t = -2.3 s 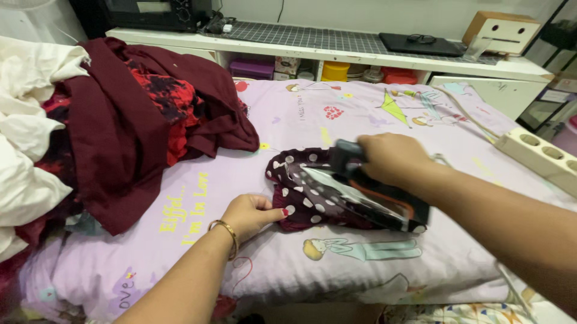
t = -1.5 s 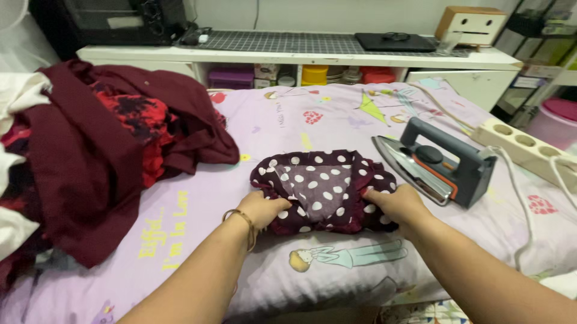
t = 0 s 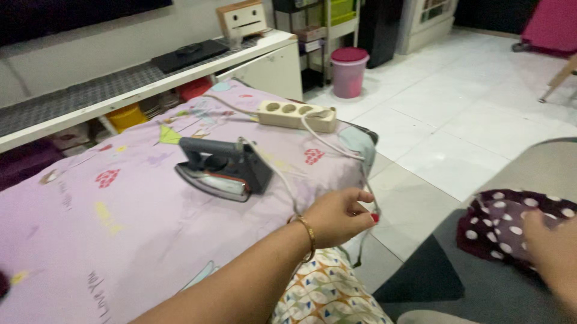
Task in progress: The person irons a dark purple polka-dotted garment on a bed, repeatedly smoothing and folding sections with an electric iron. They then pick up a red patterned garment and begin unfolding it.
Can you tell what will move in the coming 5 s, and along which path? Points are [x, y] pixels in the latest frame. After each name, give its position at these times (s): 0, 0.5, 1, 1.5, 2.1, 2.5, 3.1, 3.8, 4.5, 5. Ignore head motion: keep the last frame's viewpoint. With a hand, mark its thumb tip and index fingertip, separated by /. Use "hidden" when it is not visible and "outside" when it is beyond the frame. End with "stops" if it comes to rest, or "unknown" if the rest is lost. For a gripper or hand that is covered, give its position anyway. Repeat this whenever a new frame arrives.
grey electric iron: [225, 168] [225, 168] [225, 168] [225, 168] [225, 168] [250, 147] [275, 117] [255, 137] stops
red and black patterned garment: outside outside outside outside [43, 295] [102, 255] [134, 239] [147, 244] [168, 243] [127, 265]
left hand: [369, 220]/[365, 200] [76, 283]/[69, 274] outside outside outside [123, 269]/[99, 249] [184, 212]/[192, 195] [35, 265]/[38, 261] outside [96, 263]/[109, 251]
right hand: [518, 221]/[559, 196] [136, 272]/[120, 233] outside outside [181, 201]/[183, 203] [229, 127]/[236, 115] [262, 137]/[264, 135] [203, 189]/[197, 192] [191, 181]/[189, 193] [171, 246]/[150, 218]

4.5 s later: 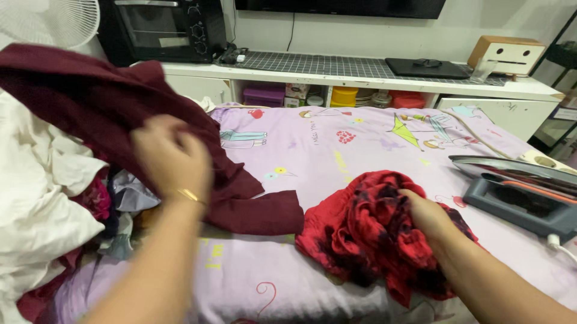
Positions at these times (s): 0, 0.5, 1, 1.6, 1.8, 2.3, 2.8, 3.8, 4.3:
red and black patterned garment: [374, 232] [368, 234] [347, 192] [357, 205] [362, 228] [389, 226] [387, 238] [373, 219] [311, 162]
plain maroon garment: [135, 121] [136, 151] stops
left hand: [179, 140]/[173, 130] [306, 203]/[312, 200] [246, 144]/[230, 137] [286, 187]/[294, 188] [328, 208]/[336, 204] [342, 189]/[338, 207] [363, 212]/[370, 201] [307, 257]/[306, 214] [238, 136]/[258, 147]
right hand: [399, 190]/[386, 197] [378, 237]/[363, 200] [442, 135]/[452, 137] [458, 188]/[465, 181] [391, 194]/[395, 185] [355, 221]/[349, 209] [406, 186]/[384, 182] [417, 211]/[449, 160] [392, 147]/[399, 119]

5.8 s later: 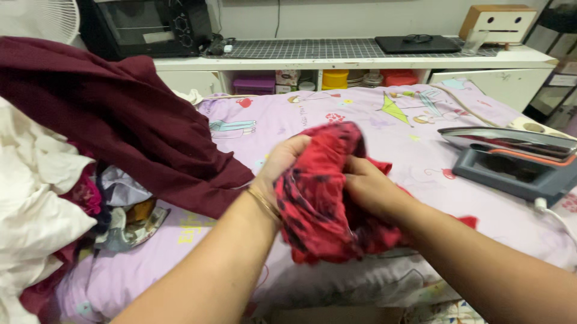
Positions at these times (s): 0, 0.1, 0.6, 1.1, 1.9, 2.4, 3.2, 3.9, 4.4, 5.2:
red and black patterned garment: [329, 200] [333, 200] [321, 186] [352, 176] [331, 191] [318, 188] [362, 173] [340, 179] [369, 182] [378, 178]
left hand: [317, 139]/[337, 144] [326, 142]/[347, 143] [244, 154]/[249, 158] [296, 201]/[289, 178] [302, 170]/[314, 171] [307, 131]/[314, 127] [299, 129]/[320, 133] [314, 126]/[326, 118] [309, 175]/[313, 178] [342, 186]/[318, 167]
right hand: [336, 175]/[324, 172] [336, 170]/[327, 169] [397, 110]/[377, 105] [438, 81]/[413, 78] [348, 167]/[354, 171] [350, 151]/[347, 155] [398, 117]/[398, 110] [346, 163]/[354, 150] [408, 125]/[398, 119] [421, 98]/[394, 102]

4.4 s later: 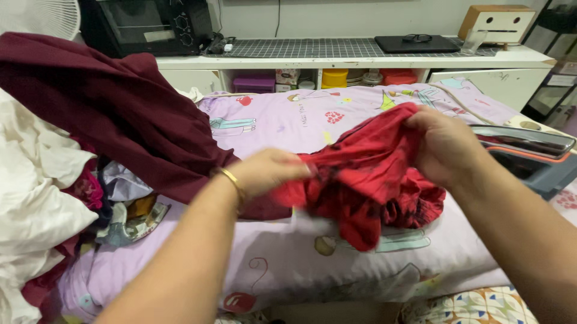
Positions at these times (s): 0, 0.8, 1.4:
grey electric iron: [523, 157] [523, 157] [509, 152]
red and black patterned garment: [370, 178] [378, 175] [354, 183]
left hand: [310, 171]/[314, 175] [342, 183]/[319, 164] [269, 127]/[291, 127]
right hand: [408, 122]/[398, 116] [421, 95]/[394, 99] [478, 147]/[491, 142]

